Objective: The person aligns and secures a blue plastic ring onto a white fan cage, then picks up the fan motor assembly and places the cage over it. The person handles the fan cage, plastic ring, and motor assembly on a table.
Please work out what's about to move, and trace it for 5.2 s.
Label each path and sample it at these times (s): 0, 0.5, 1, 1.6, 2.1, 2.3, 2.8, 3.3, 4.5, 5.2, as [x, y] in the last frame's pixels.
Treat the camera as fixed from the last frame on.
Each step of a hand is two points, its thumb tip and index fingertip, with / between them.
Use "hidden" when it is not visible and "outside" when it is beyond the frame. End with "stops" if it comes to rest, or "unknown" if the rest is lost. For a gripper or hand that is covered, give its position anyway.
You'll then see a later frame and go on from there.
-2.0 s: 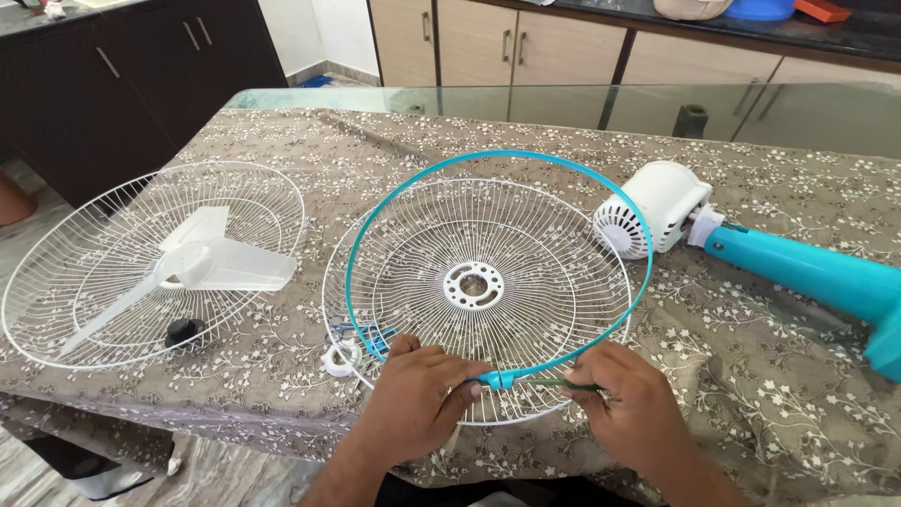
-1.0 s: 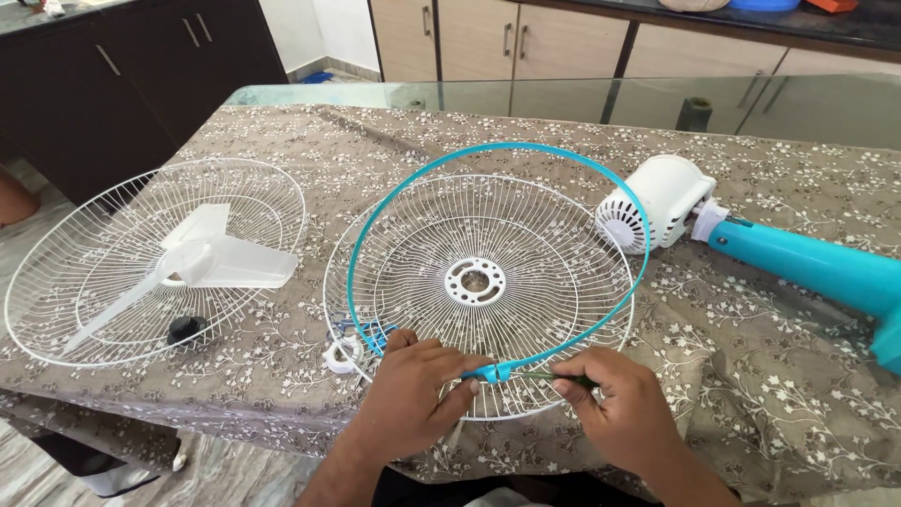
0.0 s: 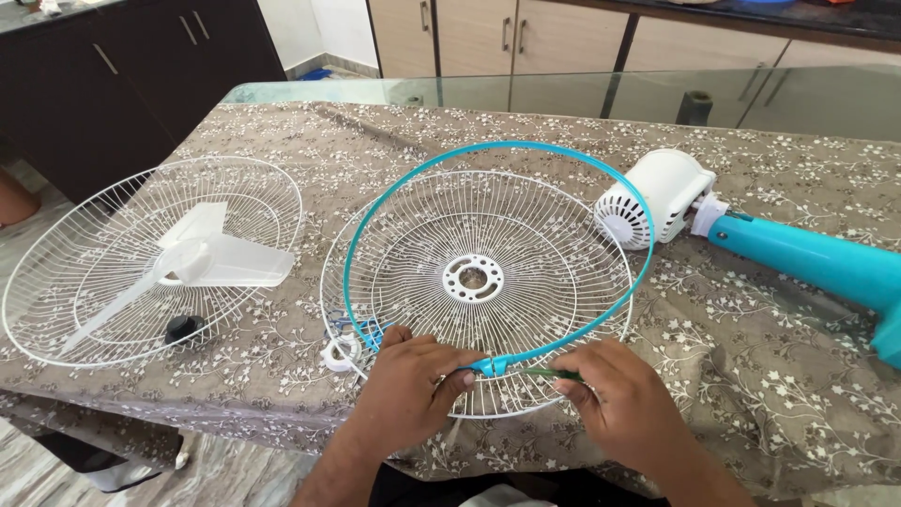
blue plastic ring: [498, 255] [498, 254] [496, 253] [493, 256] [496, 261] [496, 261] [495, 261] [491, 259] [486, 266] [465, 264]
green screwdriver: [553, 373] [554, 372] [553, 371] [550, 377] [555, 379] [556, 379] [552, 377] [552, 376] [543, 396] [544, 384]
left hand: [473, 376]/[484, 361] [475, 374]/[484, 360] [475, 376]/[484, 358] [478, 380]/[489, 364] [479, 385]/[491, 374] [479, 384]/[490, 371] [478, 383]/[485, 368] [474, 382]/[483, 372] [497, 406]/[487, 380] [468, 403]/[466, 371]
right hand: [552, 386]/[558, 368] [551, 387]/[556, 368] [555, 383]/[557, 365] [556, 384]/[569, 373] [550, 386]/[564, 368] [547, 393]/[566, 373] [552, 396]/[561, 371] [553, 390]/[562, 371] [538, 384]/[536, 357] [534, 380]/[537, 351]

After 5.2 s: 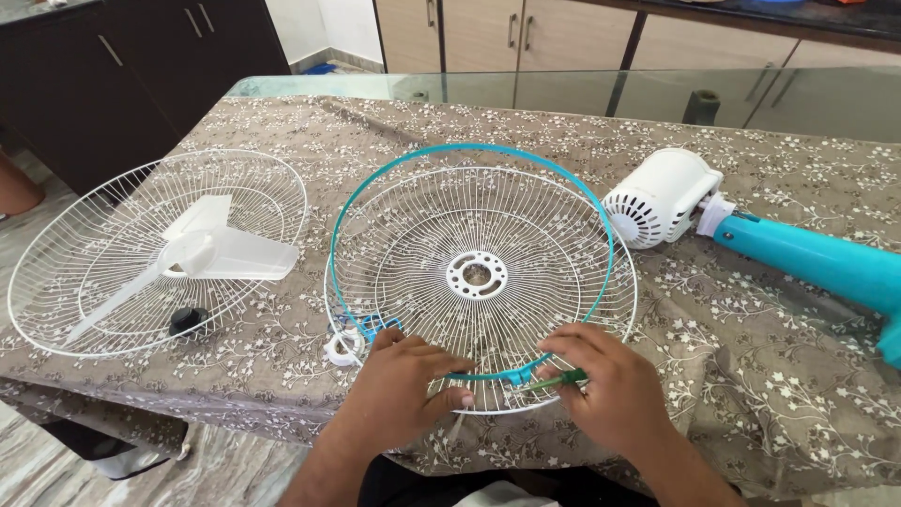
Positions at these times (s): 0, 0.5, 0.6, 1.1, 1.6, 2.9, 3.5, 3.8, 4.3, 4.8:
blue plastic ring: [473, 262] [474, 253] [472, 255] [472, 255] [471, 252] [477, 293] [481, 292] [471, 286] [461, 285] [463, 291]
white wire fan cage with perforated hub: [477, 275] [477, 275] [477, 275] [477, 275] [477, 275] [477, 275] [477, 272] [468, 265] [458, 269] [460, 273]
green screwdriver: [552, 382] [504, 384] [472, 351] [278, 309] [312, 306] stops
left hand: [475, 400]/[472, 369] [492, 402]/[497, 386] [454, 374]/[462, 360] [285, 336]/[280, 314] [336, 340]/[332, 317] [386, 361]/[374, 383] [385, 351]/[374, 346] [364, 349]/[320, 311] [333, 343]/[291, 311] [326, 336]/[306, 303]
right hand: [540, 379]/[543, 350] [516, 388]/[511, 353] [504, 388]/[519, 332] [548, 347]/[567, 330] [535, 357]/[552, 318] [578, 365]/[602, 347] [603, 346]/[629, 312] [587, 347]/[608, 312] [593, 329]/[616, 303] [608, 315]/[616, 292]

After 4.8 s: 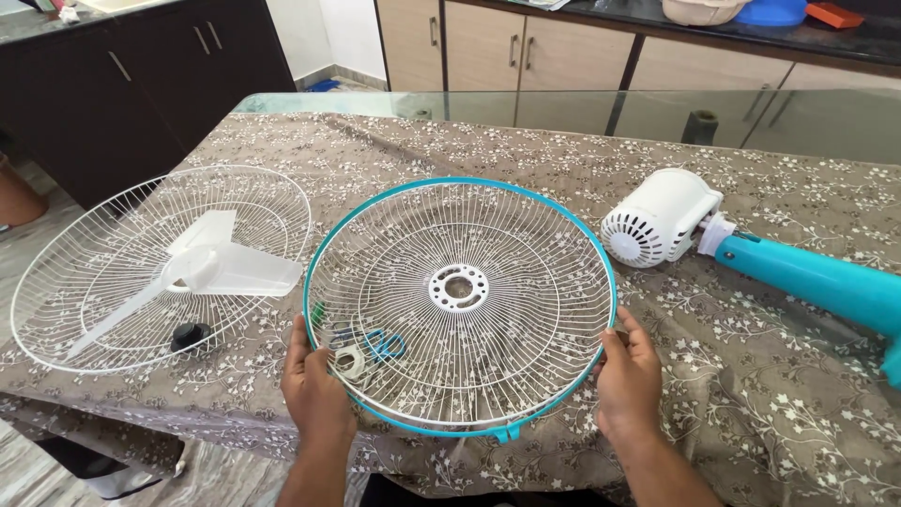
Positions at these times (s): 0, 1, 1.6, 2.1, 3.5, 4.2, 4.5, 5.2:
blue plastic ring: [460, 306] [454, 302] [462, 302] [460, 305] [462, 303] [457, 310] [465, 315] [512, 357]
white wire fan cage with perforated hub: [458, 287] [456, 286] [460, 288] [460, 289] [459, 287] [454, 295] [462, 300] [505, 333]
left hand: [322, 350]/[303, 316] [330, 354]/[306, 319] [340, 358]/[310, 323] [342, 358]/[310, 326] [322, 345]/[310, 319] [316, 345]/[298, 322] [324, 343]/[306, 320] [359, 371]/[347, 342]
right hand: [605, 331]/[613, 307] [590, 343]/[599, 307] [581, 356]/[576, 329] [582, 363]/[590, 313] [603, 333]/[617, 306] [601, 324]/[618, 308] [617, 312]/[621, 302] [682, 345]/[678, 346]

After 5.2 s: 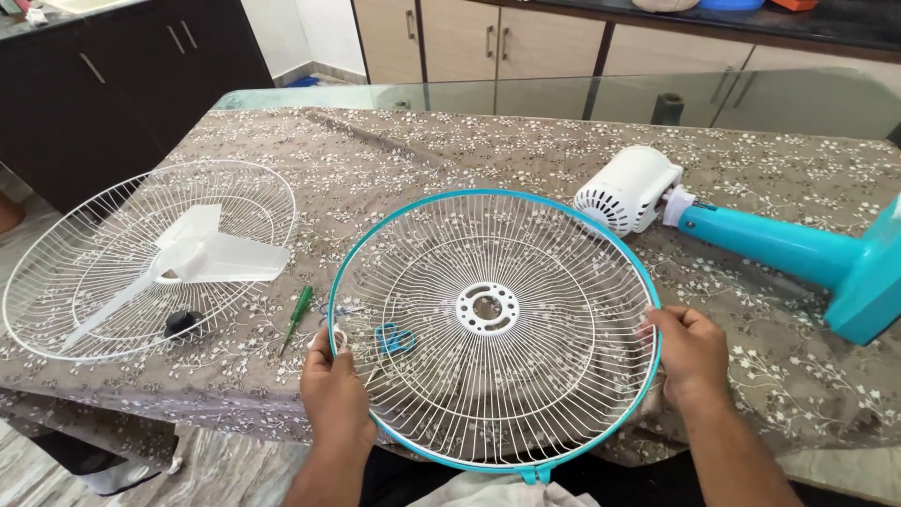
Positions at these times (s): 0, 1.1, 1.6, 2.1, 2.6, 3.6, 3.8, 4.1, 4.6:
blue plastic ring: [494, 330] [495, 322] [496, 328] [499, 345] [502, 356] [504, 363] [503, 371] stops
white wire fan cage with perforated hub: [487, 307] [488, 302] [487, 306] [488, 321] [490, 332] [492, 332] [490, 345] [488, 348] [494, 351]
left hand: [348, 350]/[334, 324] [343, 296]/[339, 266] [343, 279]/[348, 257] [353, 259]/[356, 265] [360, 255]/[353, 281] [373, 245]/[376, 250] [383, 232]/[383, 227] [392, 230]/[386, 246] [389, 241]/[401, 235]
right hand: [653, 310]/[650, 311] [645, 285]/[649, 275] [643, 272]/[635, 262] [629, 261]/[621, 256] [618, 253]/[610, 246] [598, 240]/[586, 230] [590, 239]/[590, 241] [577, 233]/[586, 247] [566, 229]/[555, 221]

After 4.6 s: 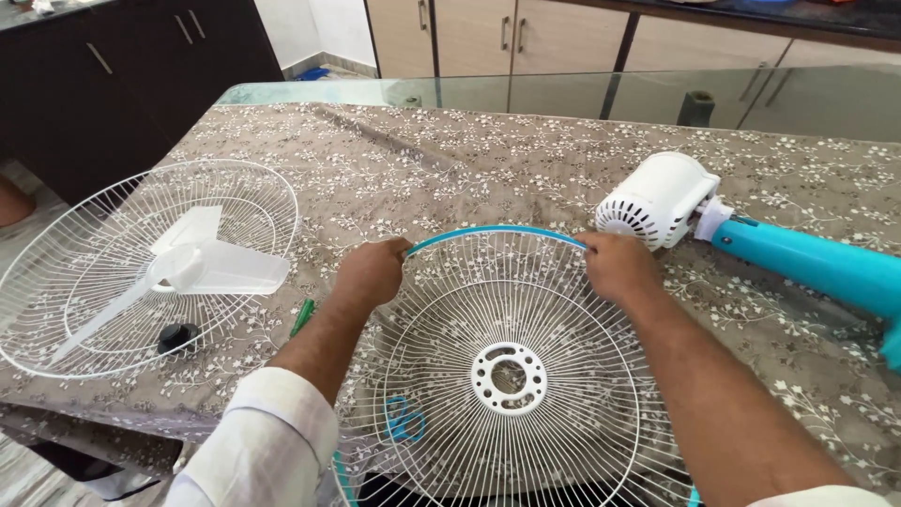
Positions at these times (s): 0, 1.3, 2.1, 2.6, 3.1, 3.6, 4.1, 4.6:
blue plastic ring: [514, 406] [516, 409] [522, 409] [527, 403] [539, 415] [543, 405] [558, 399] [556, 401]
white wire fan cage with perforated hub: [508, 377] [510, 383] [512, 389] [518, 380] [521, 384] [524, 376] [526, 365] [524, 367]
blue-handled scissors: [403, 418] [403, 418] [403, 418] [403, 418] [403, 418] [403, 418] [403, 418] [433, 485]
left hand: [398, 256]/[410, 249] [411, 260]/[405, 272] [393, 276]/[384, 292] [373, 292]/[371, 315] [383, 294]/[365, 320] [376, 289]/[376, 306] [314, 407]/[304, 413] [414, 485]/[418, 462]
right hand: [589, 247]/[577, 237] [580, 246]/[581, 252] [604, 274]/[604, 266] [645, 295]/[650, 303] [653, 294]/[667, 324] [657, 294]/[665, 320] [671, 303]/[672, 314] [675, 304]/[675, 318]

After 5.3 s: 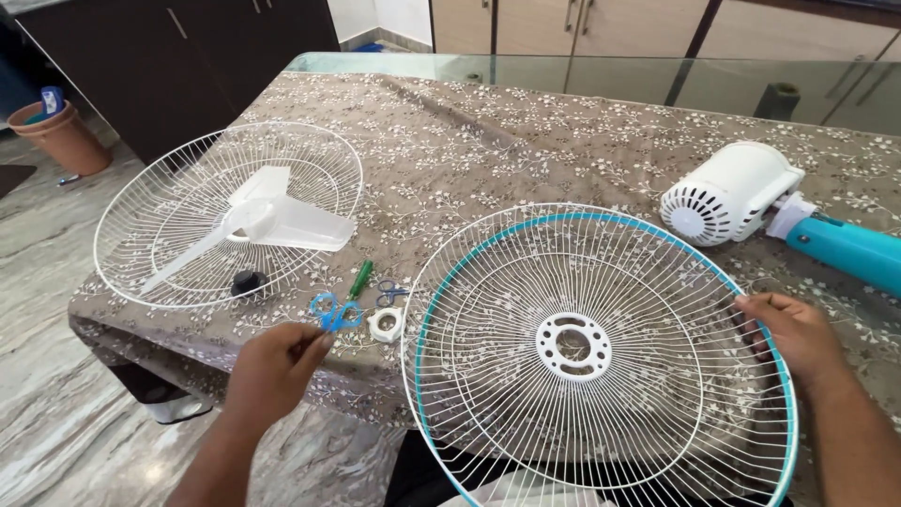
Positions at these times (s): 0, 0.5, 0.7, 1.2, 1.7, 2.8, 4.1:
blue plastic ring: [605, 373] [605, 378] [606, 375] [603, 368] [580, 361] [573, 353] [570, 372]
white wire fan cage with perforated hub: [573, 345] [574, 345] [575, 347] [575, 342] [565, 342] [563, 327] [560, 350]
blue-handled scissors: [334, 315] [384, 262] stops
left hand: [330, 342]/[322, 338] [412, 303]/[413, 319] [406, 299]/[427, 325] [413, 283]/[431, 320] [403, 283]/[413, 303] [408, 260]/[413, 277] [402, 293]/[401, 280]
right hand: [742, 301]/[739, 311] [744, 300]/[740, 307] [745, 300]/[736, 304] [746, 300]/[736, 304] [736, 297]/[724, 299] [732, 283]/[721, 266] [754, 340]/[742, 324]

